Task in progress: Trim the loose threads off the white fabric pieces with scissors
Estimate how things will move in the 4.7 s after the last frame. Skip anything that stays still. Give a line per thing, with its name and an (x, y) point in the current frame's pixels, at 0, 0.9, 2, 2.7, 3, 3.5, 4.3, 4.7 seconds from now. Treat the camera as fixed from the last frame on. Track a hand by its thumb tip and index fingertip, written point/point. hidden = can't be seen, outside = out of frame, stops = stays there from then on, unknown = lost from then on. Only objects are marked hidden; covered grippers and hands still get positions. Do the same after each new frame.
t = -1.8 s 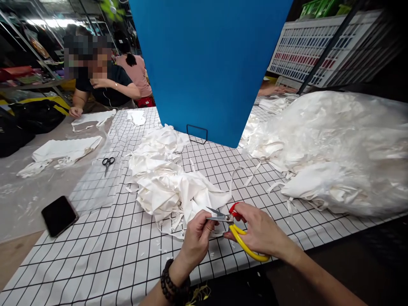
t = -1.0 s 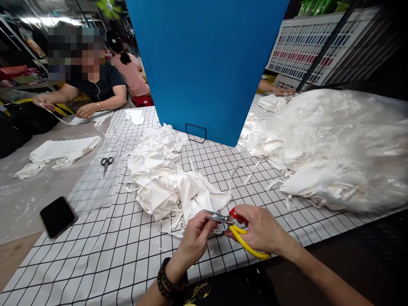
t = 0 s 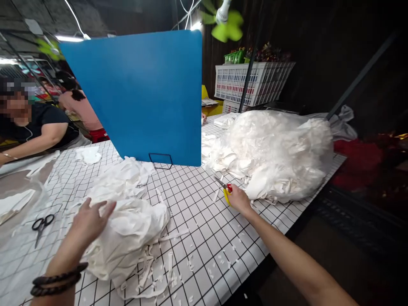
red and yellow scissors: (226, 190) (202, 253) (237, 189) (190, 205) (222, 226) (222, 246) (221, 251) (221, 251)
white fabric piece: hidden (212, 197) (218, 209) (200, 237) (195, 231) (195, 226) stops
left hand: (114, 200)/(103, 202) (204, 227)/(210, 235) (225, 248)/(225, 262) (190, 255)/(197, 259) (189, 238)/(196, 243) (196, 240)/(201, 246) (195, 244)/(201, 251) (194, 246)/(199, 254)
right hand: (226, 192)/(227, 190) (207, 260)/(205, 257) (233, 181)/(234, 183) (189, 211)/(190, 207) (212, 236)/(218, 229) (216, 256)/(221, 244) (214, 260)/(220, 252) (213, 259)/(219, 252)

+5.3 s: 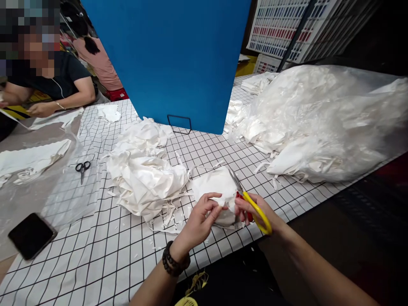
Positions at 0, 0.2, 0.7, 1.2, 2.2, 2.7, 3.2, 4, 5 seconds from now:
red and yellow scissors: (247, 201) (238, 203) (243, 202) (264, 162) (238, 163) (215, 192) (228, 208) (226, 213) (230, 211)
white fabric piece: (215, 192) (214, 197) (218, 190) (225, 189) (216, 187) (218, 186) (216, 187) stops
left hand: (221, 212)/(227, 215) (196, 195)/(200, 198) (193, 182)/(190, 183) (198, 195)/(194, 201) (206, 205)/(207, 208) (201, 199)/(203, 205) (203, 204)/(206, 209) (204, 210)/(207, 215) (203, 206)/(207, 212)
right hand: (233, 202)/(235, 207) (227, 210)/(231, 203) (245, 207)/(243, 201) (248, 165)/(257, 159) (226, 171)/(230, 163) (205, 200)/(212, 193) (221, 220)/(228, 207) (220, 221)/(229, 212) (222, 217)/(234, 212)

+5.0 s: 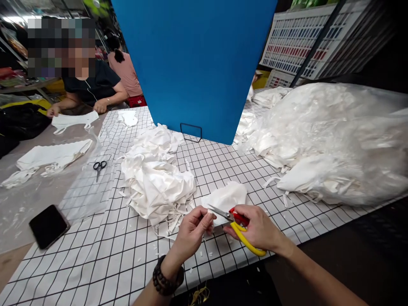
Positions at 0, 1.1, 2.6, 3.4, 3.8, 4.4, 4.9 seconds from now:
red and yellow scissors: (238, 224) (216, 205) (257, 198) (223, 196) (246, 178) (229, 176) (250, 215)
white fabric piece: hidden (235, 191) (215, 198) (211, 196) (215, 195) (230, 210) (222, 202)
right hand: (229, 229)/(242, 225) (218, 207)/(216, 201) (243, 206)/(249, 205) (215, 206)/(214, 196) (237, 175)/(237, 172) (220, 188)/(223, 184) (241, 230)/(250, 215)

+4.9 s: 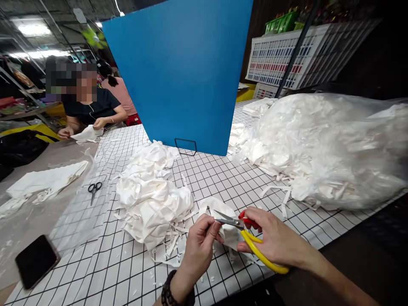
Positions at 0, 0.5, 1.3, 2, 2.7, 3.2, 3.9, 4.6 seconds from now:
red and yellow scissors: (247, 232) (242, 235) (244, 240) (243, 211) (250, 258) (238, 238) (243, 233) (239, 246)
white fabric piece: (218, 219) (214, 220) (212, 221) (209, 237) (205, 241) (200, 237) (197, 232) (197, 234)
left hand: (219, 223)/(223, 231) (216, 231)/(223, 237) (214, 234)/(220, 242) (188, 255)/(189, 268) (240, 255)/(246, 265) (224, 245)/(227, 250) (208, 236)/(214, 240) (211, 243)/(216, 250)
right hand: (238, 249)/(248, 232) (231, 250)/(242, 235) (230, 249)/(242, 241) (238, 219)/(239, 210) (247, 265)/(248, 262) (227, 237)/(226, 228) (230, 242)/(235, 231) (227, 257)/(236, 244)

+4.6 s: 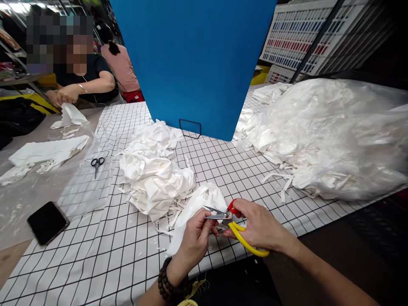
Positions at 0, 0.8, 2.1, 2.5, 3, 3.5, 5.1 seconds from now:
red and yellow scissors: (236, 224) (237, 225) (246, 209) stops
small heap of white fabric pieces: (156, 171) (156, 171) (163, 161) (153, 165) (154, 161) (146, 158) (138, 132)
clear plastic bag of white fabric: (333, 139) (333, 139) (333, 139) (333, 139) (333, 139) (333, 139) (342, 129)
left hand: (213, 218)/(218, 224) (215, 218)/(219, 226) (162, 163)/(150, 151) (160, 176)/(152, 158) (155, 178)/(126, 159) (156, 187)/(143, 172) (184, 165)/(183, 158)
right hand: (228, 230)/(237, 220) (230, 228)/(241, 226) (277, 163)/(280, 157) (263, 145)/(288, 133) unknown

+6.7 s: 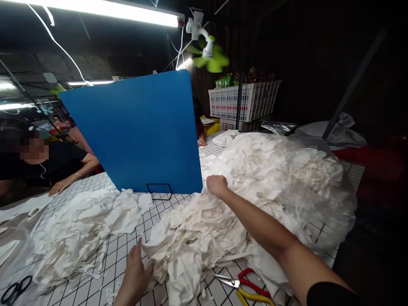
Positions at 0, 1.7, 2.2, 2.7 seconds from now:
clear plastic bag of white fabric: (284, 187) (267, 164) (287, 189) (287, 189)
large bunch of white fabric pieces: (198, 236) (224, 242) (233, 241) (230, 240)
left hand: (154, 256)/(145, 242) (228, 215)/(217, 198) (171, 259)/(164, 242) (185, 280)/(189, 260)
right hand: (204, 193)/(207, 188) (215, 193)/(212, 191) unknown

